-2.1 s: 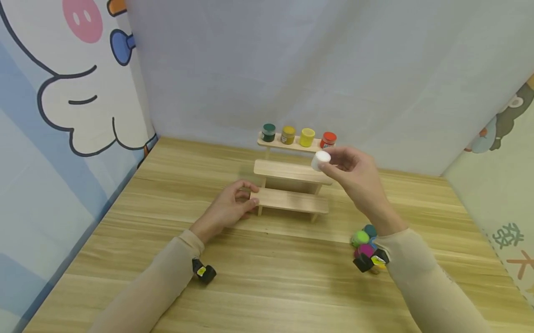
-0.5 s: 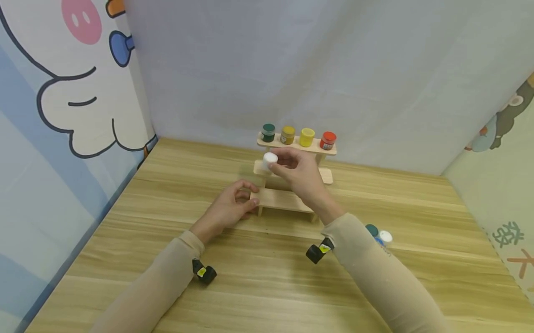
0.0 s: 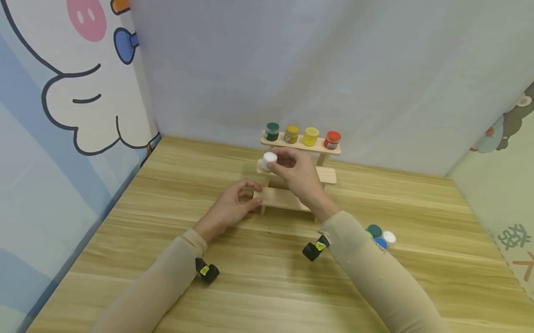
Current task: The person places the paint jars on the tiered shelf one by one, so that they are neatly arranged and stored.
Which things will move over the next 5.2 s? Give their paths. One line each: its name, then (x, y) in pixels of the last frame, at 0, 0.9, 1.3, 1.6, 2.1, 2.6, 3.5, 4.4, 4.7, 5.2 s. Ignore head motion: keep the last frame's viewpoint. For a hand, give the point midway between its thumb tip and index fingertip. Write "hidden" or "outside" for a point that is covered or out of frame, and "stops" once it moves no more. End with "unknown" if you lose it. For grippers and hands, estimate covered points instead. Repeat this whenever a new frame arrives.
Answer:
right hand: (265, 159) (264, 159) (264, 159) (265, 159) (265, 159) (266, 158) (301, 148) (357, 141) (379, 148) (403, 165)

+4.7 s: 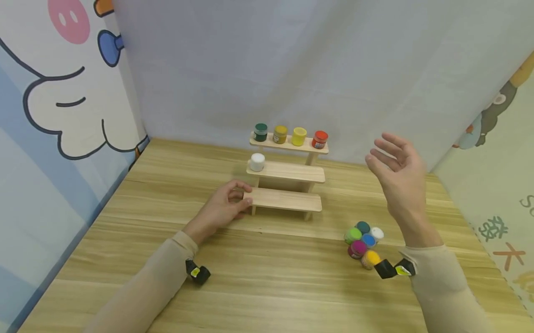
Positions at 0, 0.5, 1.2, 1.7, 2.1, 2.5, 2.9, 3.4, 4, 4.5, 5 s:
right hand: (364, 146) (387, 162) (386, 189) (382, 206) (375, 213) (371, 217) (368, 221) (367, 223) (365, 228) stops

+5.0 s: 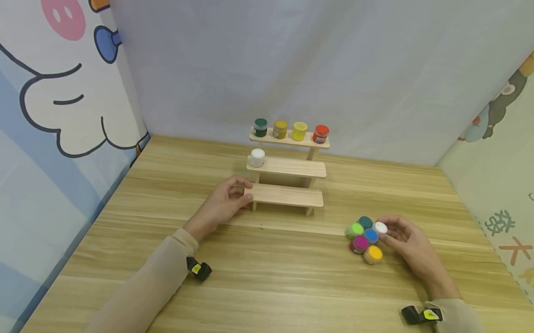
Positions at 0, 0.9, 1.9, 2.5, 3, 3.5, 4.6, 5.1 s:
white paint jar: (380, 229) (387, 224) (362, 168) (322, 154) (296, 153) (283, 156) (279, 160) (278, 159)
right hand: (368, 224) (376, 220) (352, 168) (315, 154) (290, 153) (278, 156) (272, 159) (274, 161)

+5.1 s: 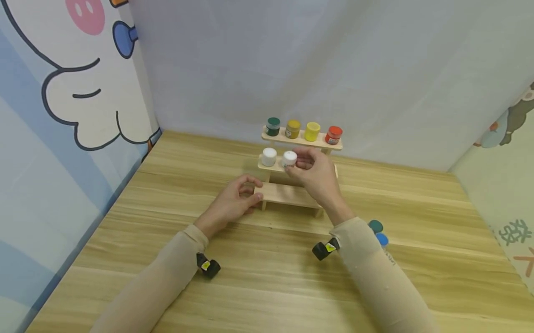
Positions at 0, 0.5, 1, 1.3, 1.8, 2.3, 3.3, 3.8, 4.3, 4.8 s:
right hand: (285, 161) (285, 161) (285, 160) (292, 159) (336, 159) (377, 175) (381, 238) (374, 247) (369, 249) (370, 249)

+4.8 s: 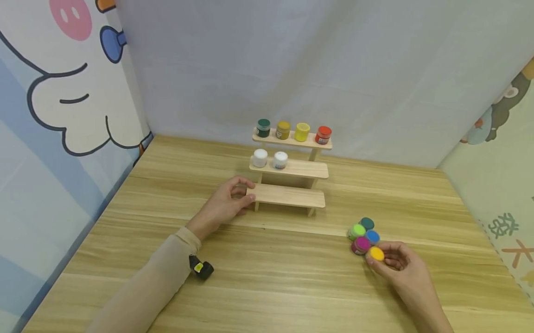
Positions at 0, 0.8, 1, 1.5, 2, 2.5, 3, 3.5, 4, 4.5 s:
orange-yellow paint jar: (375, 255) (378, 254) (380, 251) (382, 222) (368, 189) (341, 168) (321, 160) (310, 160) (303, 160) (301, 162)
right hand: (362, 246) (365, 244) (367, 242) (369, 217) (355, 186) (329, 165) (312, 159) (302, 157) (295, 159) (293, 160)

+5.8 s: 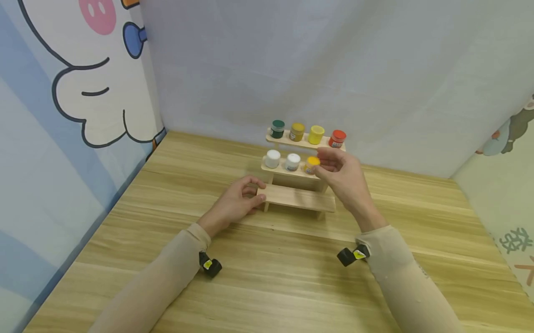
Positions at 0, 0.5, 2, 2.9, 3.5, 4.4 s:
right hand: (309, 161) (317, 157) (388, 182) (386, 218) (377, 229) (372, 237)

